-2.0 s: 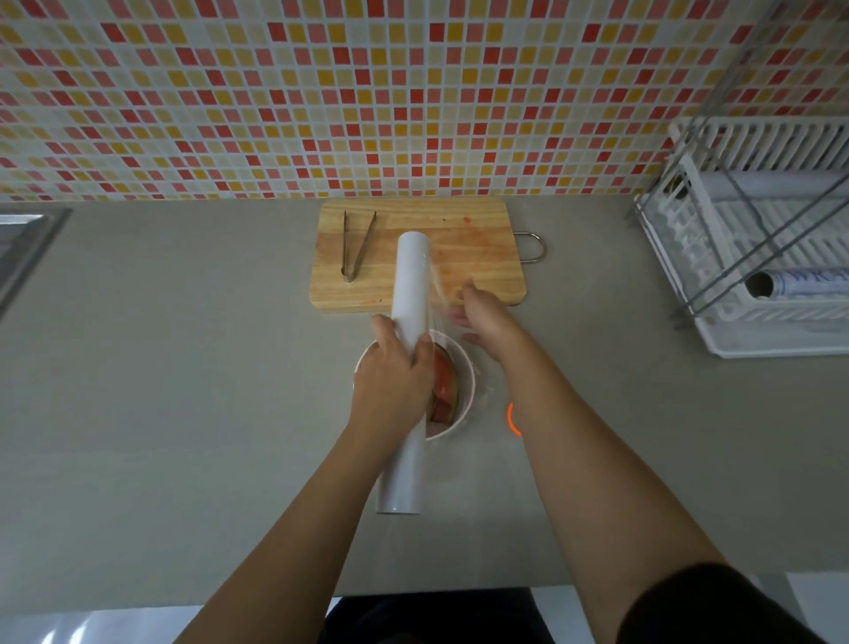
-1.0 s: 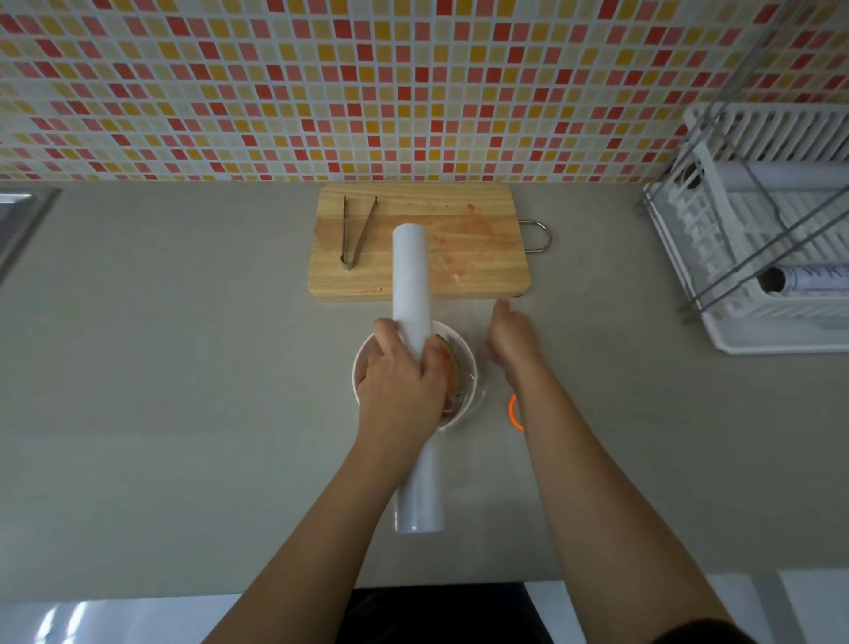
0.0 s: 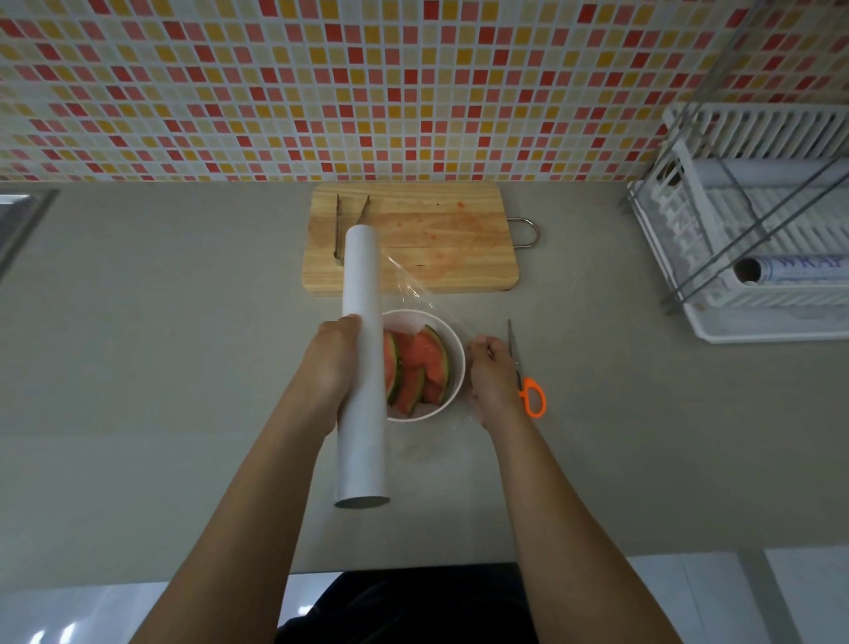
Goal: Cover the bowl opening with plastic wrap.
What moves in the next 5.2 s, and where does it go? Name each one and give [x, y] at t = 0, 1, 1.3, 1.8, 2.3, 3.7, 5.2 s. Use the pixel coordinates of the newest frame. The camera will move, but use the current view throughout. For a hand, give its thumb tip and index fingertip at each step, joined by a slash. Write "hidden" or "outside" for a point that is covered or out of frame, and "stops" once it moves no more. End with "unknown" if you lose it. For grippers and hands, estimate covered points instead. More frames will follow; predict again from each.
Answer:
white roll of plastic wrap: [362, 359] [326, 366] [327, 366] stops
left hand: [352, 314]/[362, 338] [335, 331]/[329, 347] [335, 335]/[333, 349] [338, 334]/[335, 350] [336, 336]/[336, 352] [336, 335]/[334, 349] [336, 331]/[334, 345]
right hand: [477, 338]/[466, 352] [475, 334]/[456, 343] [458, 344]/[451, 354] [491, 326]/[472, 306] [473, 328]/[430, 326] [476, 370]/[461, 349] [429, 406]/[475, 337]

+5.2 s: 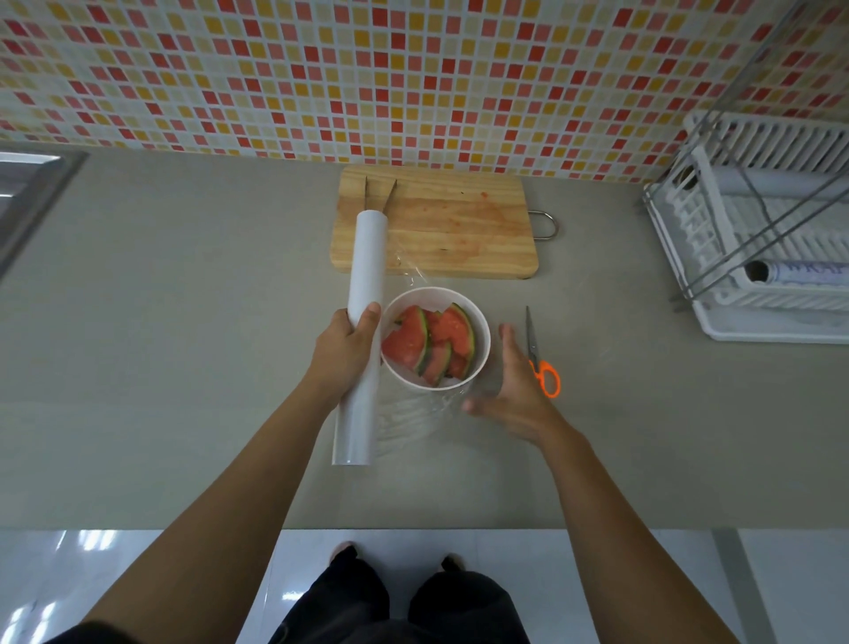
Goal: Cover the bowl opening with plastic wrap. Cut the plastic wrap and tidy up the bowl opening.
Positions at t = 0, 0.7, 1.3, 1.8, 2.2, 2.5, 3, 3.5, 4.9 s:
white roll of plastic wrap: [362, 332] [352, 342] [367, 309] [360, 293] stops
white bowl of watermelon slices: [435, 339] [431, 339] [443, 308] [440, 299] stops
orange-handled scissors: [536, 360] [536, 360] [536, 360] [536, 360] [536, 360] [536, 360] [536, 360] [538, 356] [375, 444]
left hand: [371, 302]/[364, 317] [361, 325]/[356, 338] [379, 299]/[363, 313] [372, 317]/[358, 323] [363, 344]/[357, 348] [352, 347]/[356, 356] [350, 345]/[352, 364] [350, 346]/[354, 368] [350, 339]/[358, 357]
right hand: [457, 377]/[498, 318] [493, 317]/[473, 324] [504, 282]/[490, 289] [499, 276]/[484, 287] [500, 276]/[484, 286] [500, 277]/[486, 285] [532, 354]/[548, 338] [543, 362]/[552, 360] [360, 439]/[371, 454]

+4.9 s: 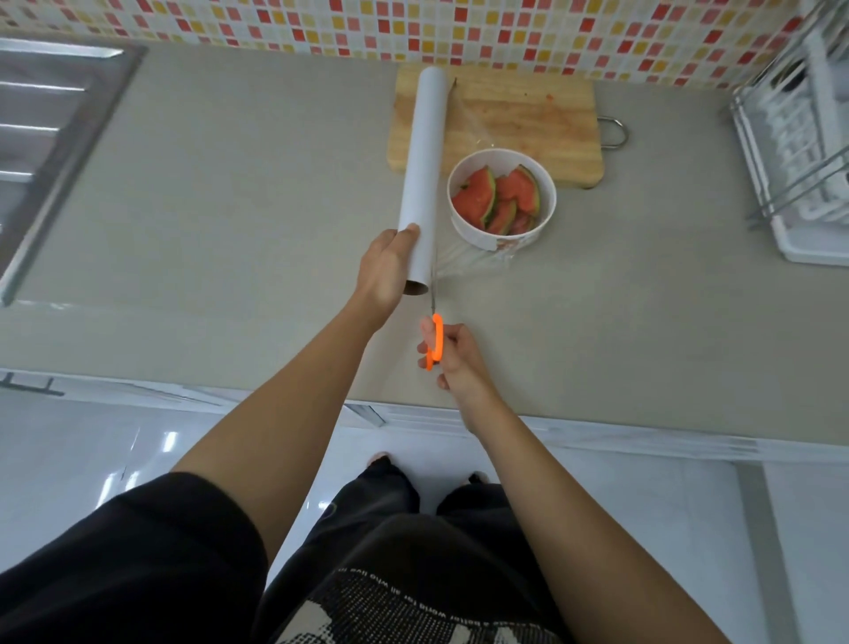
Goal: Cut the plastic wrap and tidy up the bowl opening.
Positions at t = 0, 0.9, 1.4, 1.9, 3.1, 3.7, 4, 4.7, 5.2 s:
white roll of plastic wrap: [422, 178] [423, 174] [420, 178] [422, 182] [402, 193] [381, 202] [375, 199] [331, 218] [307, 217]
orange-handled scissors: [435, 323] [439, 261] [437, 230] [438, 234] [420, 205] [410, 220] [401, 182] [401, 143] [371, 240]
left hand: [412, 226]/[418, 246] [413, 233]/[415, 250] [412, 247]/[418, 245] [421, 186]/[409, 199] [398, 198]/[396, 194] [377, 207]/[378, 201] [371, 202]/[375, 200] [321, 218]/[335, 213] [305, 214]/[317, 217]
right hand: [421, 317]/[430, 333] [429, 261]/[435, 274] [422, 236]/[428, 250] [423, 240]/[435, 251] [407, 205]/[400, 213] [396, 212]/[400, 238] [389, 175]/[390, 205] [381, 140]/[378, 167] [364, 245]/[380, 250]

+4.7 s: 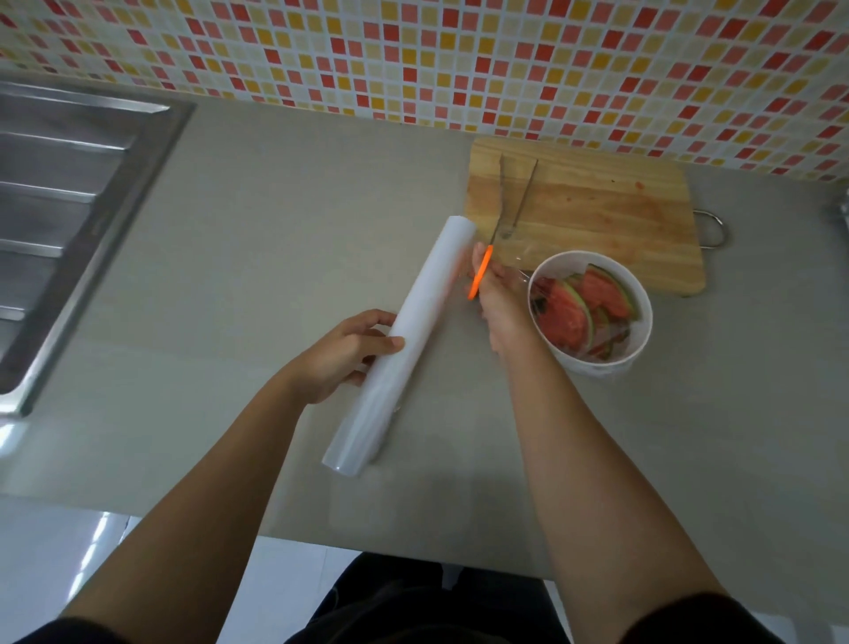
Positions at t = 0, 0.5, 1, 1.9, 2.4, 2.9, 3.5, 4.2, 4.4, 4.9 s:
white roll of plastic wrap: [407, 337] [380, 335] stops
white bowl of watermelon slices: [589, 311] [589, 311] [589, 311] [580, 310] [582, 353] [593, 354] stops
orange-handled scissors: [490, 250] [448, 359] [436, 370] [469, 364] stops
left hand: [398, 341]/[408, 323] [377, 330]/[389, 330] [368, 333]/[359, 356] [503, 310]/[533, 318] [517, 262]/[543, 301] [532, 287]/[535, 313] [525, 286]/[531, 309] [541, 277]/[541, 301] [540, 278]/[531, 298] [531, 288]/[532, 311]
right hand: [468, 247]/[461, 276] [442, 368]/[459, 372] [430, 384]/[450, 377] [678, 263]/[619, 279] [680, 361]/[623, 385] [637, 282]/[623, 305] [651, 286]/[645, 308] [645, 277]/[633, 290] [649, 274]/[632, 287] [638, 285]/[616, 292]

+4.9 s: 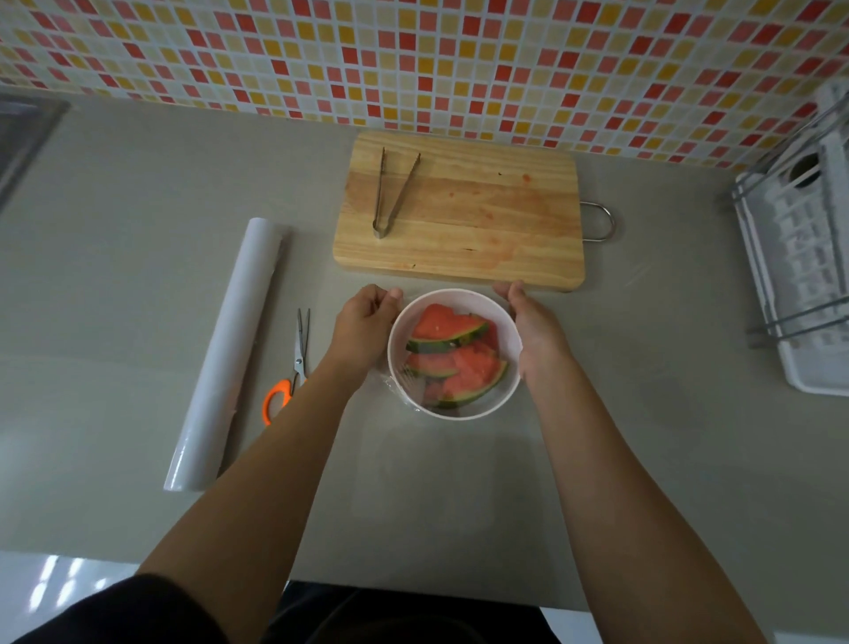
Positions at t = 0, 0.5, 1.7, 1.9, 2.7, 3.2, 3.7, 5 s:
left hand: [395, 289]/[394, 313] [413, 317]/[423, 307] [415, 326]/[424, 315] [403, 314]/[404, 304] [391, 327]/[381, 298] [379, 317]/[421, 309] [368, 295]/[398, 292] [360, 312]/[423, 316]
right hand: [509, 282]/[485, 290] [525, 322]/[515, 287] [538, 295]/[473, 309] [542, 298]/[474, 316] [541, 296]/[484, 285] [536, 282]/[465, 303] [528, 290]/[464, 308] [538, 320]/[485, 303]

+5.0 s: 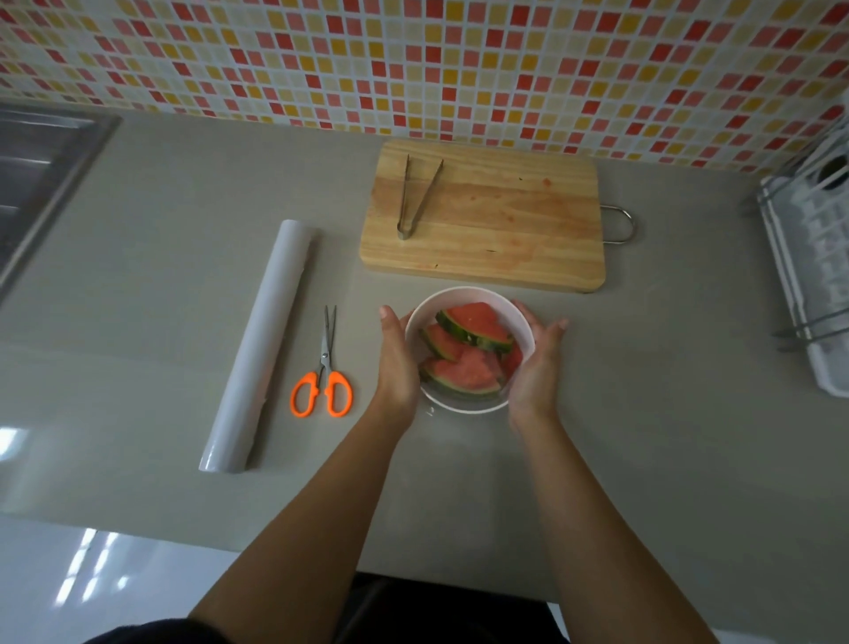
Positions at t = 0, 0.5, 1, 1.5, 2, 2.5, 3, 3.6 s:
left hand: [384, 308]/[445, 312] [397, 299]/[413, 327] [410, 275]/[457, 294] [415, 299]/[442, 323] [399, 310]/[420, 318] [379, 316]/[423, 311] [379, 303]/[438, 303] [356, 293]/[381, 296]
right hand: [558, 318]/[506, 302] [562, 315]/[508, 314] [553, 362]/[526, 352] [576, 317]/[522, 336] [558, 295]/[502, 329] [594, 334]/[534, 316] [557, 327]/[493, 313] [593, 328]/[531, 313]

